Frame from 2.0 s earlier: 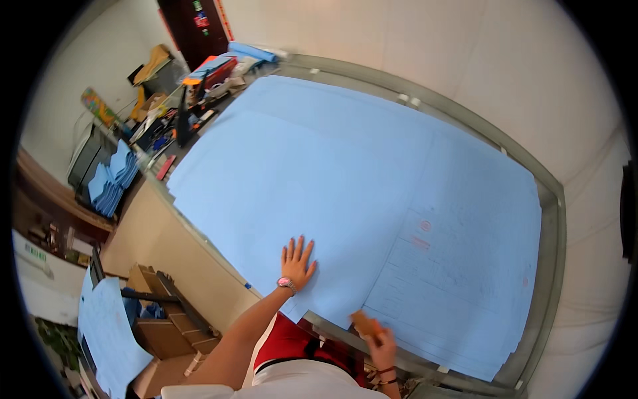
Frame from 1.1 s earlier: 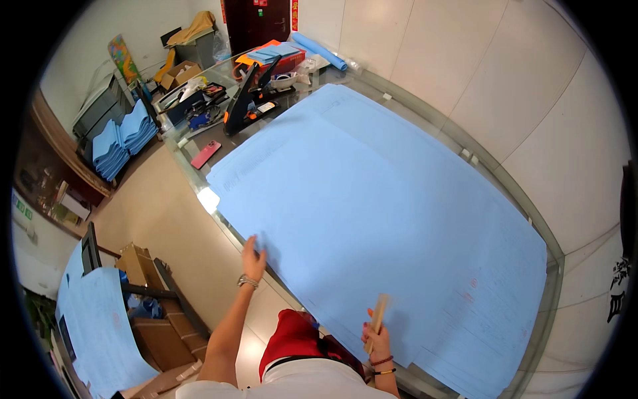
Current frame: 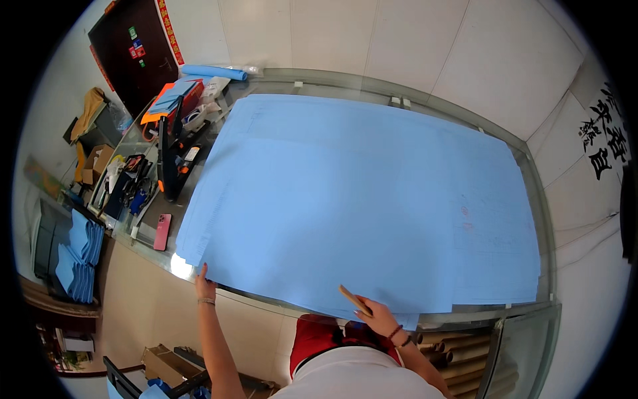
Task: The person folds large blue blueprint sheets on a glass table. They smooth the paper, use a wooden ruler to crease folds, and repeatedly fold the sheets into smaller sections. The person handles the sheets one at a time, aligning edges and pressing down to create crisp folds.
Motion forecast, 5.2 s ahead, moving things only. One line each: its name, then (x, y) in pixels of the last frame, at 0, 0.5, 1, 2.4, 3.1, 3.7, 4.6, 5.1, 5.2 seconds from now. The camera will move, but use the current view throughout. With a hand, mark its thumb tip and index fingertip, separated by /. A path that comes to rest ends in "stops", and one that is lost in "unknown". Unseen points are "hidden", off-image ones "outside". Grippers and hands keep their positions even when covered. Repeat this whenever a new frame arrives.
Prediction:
wooden ruler: (355, 301) (348, 303) (384, 280) hidden (502, 312) (464, 318) (461, 329) hidden hidden
long blueprint sheet with floor plans: (329, 214) (313, 226) (364, 204) (503, 223) (480, 229) (478, 228) (462, 223) (472, 219) (472, 219)
blueprint sheet with text columns: hidden (274, 293) (274, 293) (274, 293) (332, 227) (334, 229) (318, 232) (325, 224) (327, 222)
left hand: (205, 264)/(206, 259) (257, 259)/(261, 264) (310, 193)/(310, 198) (452, 307)/(461, 283) (373, 332)/(383, 306) (356, 327)/(365, 299) (352, 321)/(366, 301) (361, 298)/(367, 286) (366, 299)/(372, 288)
right hand: (356, 312)/(357, 296) (356, 311)/(360, 297) (359, 297)/(376, 270) (525, 291)/(523, 288) (483, 306)/(481, 308) (447, 307)/(445, 310) (459, 317)/(452, 318) (420, 288)/(418, 289) (412, 290)/(415, 286)

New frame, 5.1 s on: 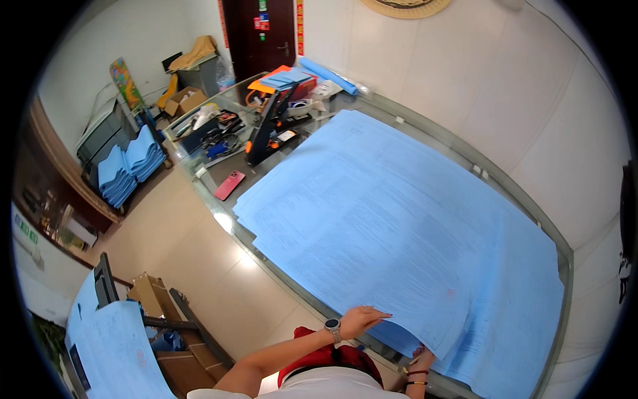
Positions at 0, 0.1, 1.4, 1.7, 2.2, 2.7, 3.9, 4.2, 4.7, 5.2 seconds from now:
wooden ruler: hidden hidden (288, 354) (220, 278) (219, 213) (228, 204) stops
small orange utility knife: hidden hidden (336, 329) (339, 305) (336, 313) (341, 316) hidden hidden hidden hidden
blueprint sheet with text columns: (374, 249) (377, 248) (381, 246) (381, 246) (381, 246) (381, 246) (377, 251) (374, 264) (388, 290) (221, 286)
left hand: (378, 322)/(388, 315) (382, 325)/(393, 317) (270, 354)/(277, 355) (218, 298)/(226, 296) (216, 227)/(221, 226) (221, 217)/(224, 226) (302, 317)/(299, 310) (309, 316)/(309, 313) (278, 295)/(271, 288) (113, 303)/(106, 292)
right hand: (428, 341)/(426, 341) (421, 339)/(425, 337) (339, 352)/(336, 334) (339, 323)/(337, 305) (330, 326)/(335, 310) (336, 327)/(340, 314) (412, 349)/(431, 348) (426, 361)/(442, 350) (452, 387)/(466, 367) (379, 365)/(384, 337)

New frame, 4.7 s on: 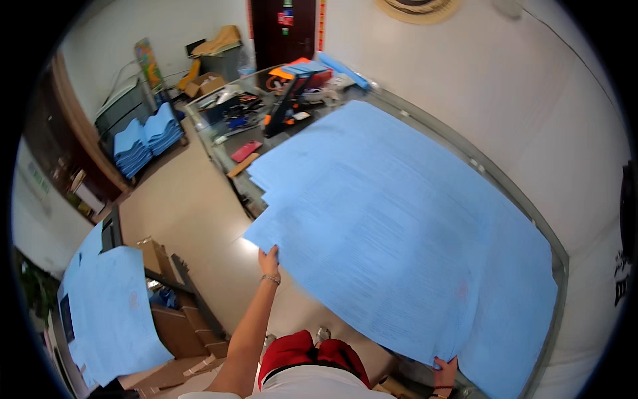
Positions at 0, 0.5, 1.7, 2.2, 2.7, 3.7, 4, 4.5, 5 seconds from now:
long blueprint sheet with floor plans: (508, 294) (508, 294) (508, 294) (508, 294) (508, 294) (508, 294) (471, 253) (466, 202) (425, 165)
blueprint sheet with text columns: (379, 254) (227, 225) (112, 320) (109, 318) (101, 310) hidden hidden hidden hidden
left hand: (277, 245)/(271, 240) (124, 222)/(118, 214) (135, 384)/(136, 383) (127, 371)/(125, 372) (134, 336)/(118, 329) (310, 299)/(315, 282) (333, 297)/(347, 279) (340, 280)/(355, 262) (327, 247)/(339, 240)
right hand: (437, 361)/(452, 343) (365, 320)/(371, 295) (177, 348)/(174, 333) (174, 347)/(180, 351) (224, 342)/(225, 343) (420, 355)/(431, 356) (428, 335)/(426, 338) (460, 341)/(456, 339) (458, 348)/(457, 345)

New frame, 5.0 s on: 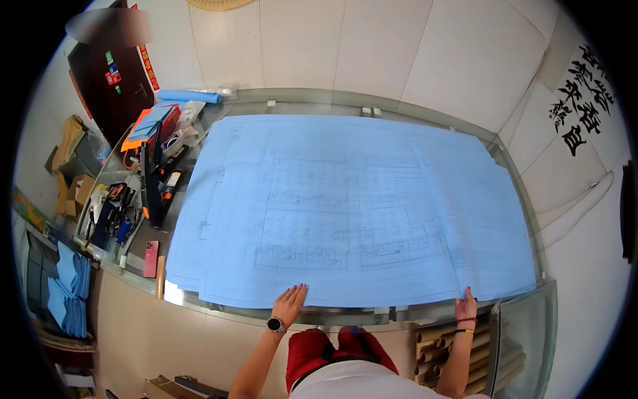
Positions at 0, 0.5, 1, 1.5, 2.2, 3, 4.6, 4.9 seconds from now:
small orange utility knife: hidden hidden hidden (471, 254) (451, 266) hidden (455, 156) (455, 157)
long blueprint sheet with floor plans: (379, 214) (390, 226) (397, 231) (416, 229) (416, 223) hidden (387, 221) (388, 222)
left hand: (298, 299)/(304, 285) (249, 310)/(259, 297) (264, 331)/(269, 305) (407, 268)/(394, 248) (412, 257)/(397, 236) unknown
right hand: (470, 286)/(466, 283) (421, 314)/(418, 312) (418, 322)/(409, 324) (470, 257)/(465, 255) (450, 291)/(449, 263) unknown

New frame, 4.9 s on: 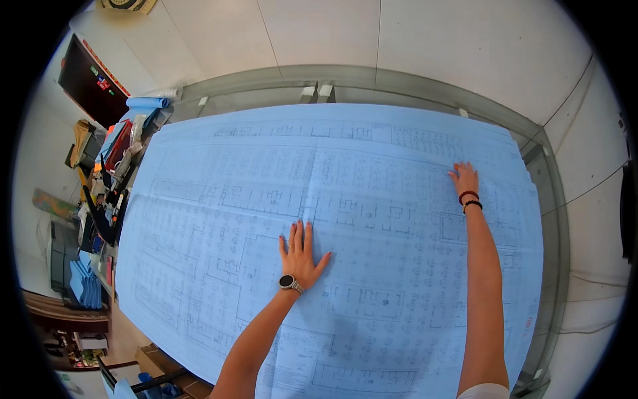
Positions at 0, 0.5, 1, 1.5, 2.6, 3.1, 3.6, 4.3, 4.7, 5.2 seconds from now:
small orange utility knife: (457, 168) hidden hidden hidden (455, 311) (377, 238) (430, 239) (458, 270) (435, 364) (398, 380)
long blueprint sheet with floor plans: (319, 259) (318, 260) (316, 274) (311, 304) (310, 330) (318, 309) (316, 308) (302, 333) (302, 350) (301, 347)
right hand: (450, 172)/(456, 166) (458, 177)/(463, 177) (480, 205)/(482, 202) (488, 281)/(489, 277) (454, 329)/(452, 309) (368, 257)/(376, 234) (407, 263)/(429, 233) (455, 276)/(455, 274) (431, 368)/(428, 371) (394, 387)/(397, 379)

